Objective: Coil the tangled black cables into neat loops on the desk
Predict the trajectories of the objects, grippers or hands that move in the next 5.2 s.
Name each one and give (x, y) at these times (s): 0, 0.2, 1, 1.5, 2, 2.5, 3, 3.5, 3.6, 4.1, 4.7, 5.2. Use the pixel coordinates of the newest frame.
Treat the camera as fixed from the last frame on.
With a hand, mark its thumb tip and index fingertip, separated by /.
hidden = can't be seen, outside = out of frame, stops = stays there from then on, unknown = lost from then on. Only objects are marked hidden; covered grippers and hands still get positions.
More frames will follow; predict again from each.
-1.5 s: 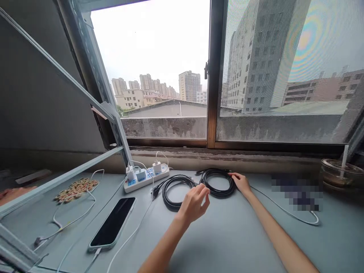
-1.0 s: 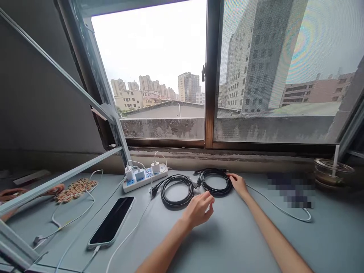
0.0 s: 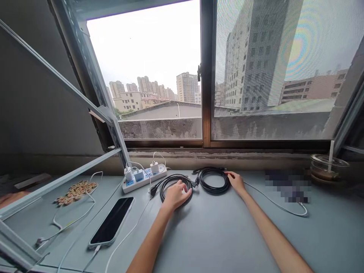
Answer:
black HDMI cable: (175, 189) (175, 189) (172, 189) (168, 175) (162, 169) (147, 157) (167, 156) (188, 146) (186, 147) (187, 141) (195, 129) (196, 131)
left hand: (189, 189)/(186, 192) (192, 194)/(189, 194) (185, 184)/(182, 195) (170, 171)/(173, 180) (169, 170)/(166, 181) (158, 153)/(154, 159) (188, 128)/(179, 126) (174, 130)/(171, 128) (167, 130)/(167, 129) (159, 137)/(166, 140) (177, 131)/(181, 139) (157, 129)/(165, 145)
right hand: (225, 172)/(225, 172) (224, 171)/(225, 171) (222, 175)/(223, 172) (223, 175)/(224, 172) (224, 171)/(225, 172) (223, 154)/(218, 154) (188, 177)/(190, 170) (229, 142)/(222, 137) (228, 142)/(225, 137) (249, 130)/(255, 126) (264, 126)/(253, 116) (255, 133)/(252, 124)

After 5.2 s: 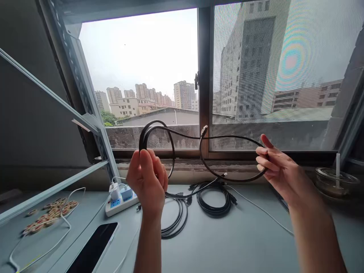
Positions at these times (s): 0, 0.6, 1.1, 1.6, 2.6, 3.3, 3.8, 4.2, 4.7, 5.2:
black HDMI cable: (196, 150) (210, 133) (232, 160) (231, 199) (229, 168) (207, 173) (224, 196) (232, 186) (248, 211) (294, 212)
left hand: (147, 150)/(157, 168) (145, 144)/(160, 149) (156, 146)/(164, 156) (190, 153)/(194, 159) (202, 157)/(191, 163) (181, 160)/(153, 171) (202, 161)/(190, 175) (207, 171)/(190, 178) (221, 167)/(202, 184) (252, 204)/(243, 225)
right hand: (266, 150)/(261, 139) (335, 145)/(341, 120) (327, 146)/(323, 132) (286, 154)/(285, 151) (284, 146)/(290, 134) (248, 165)/(241, 153) (257, 157)/(252, 152) (296, 142)/(291, 148) (273, 171)/(253, 155) (353, 175)/(334, 147)

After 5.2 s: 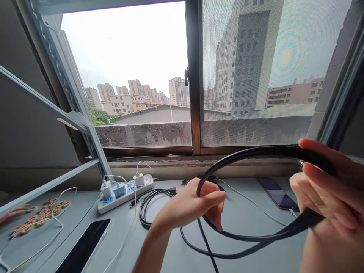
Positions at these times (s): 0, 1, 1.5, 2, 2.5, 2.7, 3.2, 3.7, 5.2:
black HDMI cable: (259, 199) (241, 211) (230, 191) (211, 169) (201, 168) (201, 169) (199, 162) (219, 159) (202, 157)
left hand: (228, 194)/(220, 214) (225, 241)/(232, 242) (194, 189)/(191, 180) (182, 160)/(189, 151) (184, 148)/(183, 144) (188, 148)/(185, 157) (183, 149)/(175, 164) (195, 153)/(193, 168) (182, 142)/(185, 160)
right hand: (301, 164)/(291, 140) (303, 170)/(301, 148) (274, 159)/(260, 139) (234, 159)/(244, 143) (213, 155)/(218, 145) (213, 155)/(218, 147) (209, 156)/(214, 146) (230, 153)/(232, 145) (212, 152)/(217, 134)

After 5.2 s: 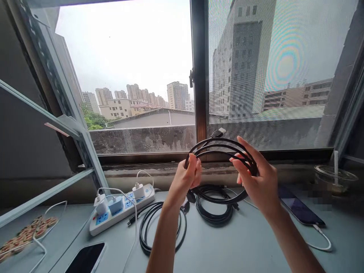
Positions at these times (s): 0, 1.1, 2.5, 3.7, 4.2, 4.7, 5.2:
black HDMI cable: (221, 168) (228, 178) (233, 181) (218, 190) (216, 199) (215, 203) (215, 203)
left hand: (196, 150)/(198, 171) (216, 155)/(219, 157) (224, 162)/(218, 162) (202, 186)/(198, 195) (201, 195)/(197, 197) (195, 177)/(193, 184) (174, 202)/(164, 213)
right hand: (232, 161)/(237, 140) (241, 155)/(238, 149) (234, 157)/(235, 154) (226, 180)/(222, 174) (222, 187)/(224, 184) (224, 182)/(227, 183) (233, 183)/(236, 187)

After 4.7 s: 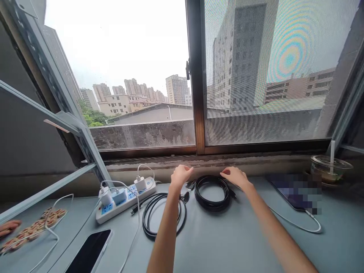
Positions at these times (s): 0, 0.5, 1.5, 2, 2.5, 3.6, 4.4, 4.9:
black HDMI cable: (161, 216) (161, 216) (155, 220) (156, 214) (159, 201) hidden (253, 166) hidden
left hand: (193, 170)/(191, 176) (173, 193)/(164, 203) (185, 202)/(179, 204) (186, 194)/(179, 199) (179, 180)/(176, 185) (191, 140)/(196, 144) (135, 144)/(140, 151) (147, 147)/(157, 155)
right hand: (221, 173)/(224, 174) (230, 174)/(233, 178) (231, 177)/(233, 183) (230, 175)/(232, 182) (229, 174)/(231, 182) (210, 190)/(212, 191) unknown

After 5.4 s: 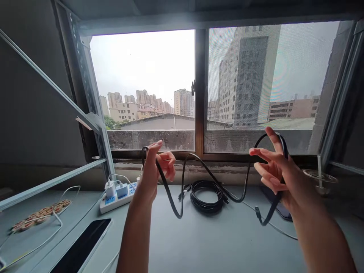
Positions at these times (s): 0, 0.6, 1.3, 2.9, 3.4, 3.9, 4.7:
black HDMI cable: (213, 178) (213, 196) (210, 188) (225, 170) (229, 167) (212, 154) (221, 162)
left hand: (165, 142)/(167, 154) (207, 162)/(202, 159) (216, 159)/(211, 156) (206, 160)/(207, 173) (235, 175)/(239, 206) (218, 157)/(219, 169) (202, 148)/(204, 161)
right hand: (260, 149)/(261, 132) (212, 189)/(208, 169) (216, 185)/(214, 174) (241, 150)/(227, 144) (238, 167)/(223, 152) (233, 163)/(227, 148) (237, 155)/(244, 137)

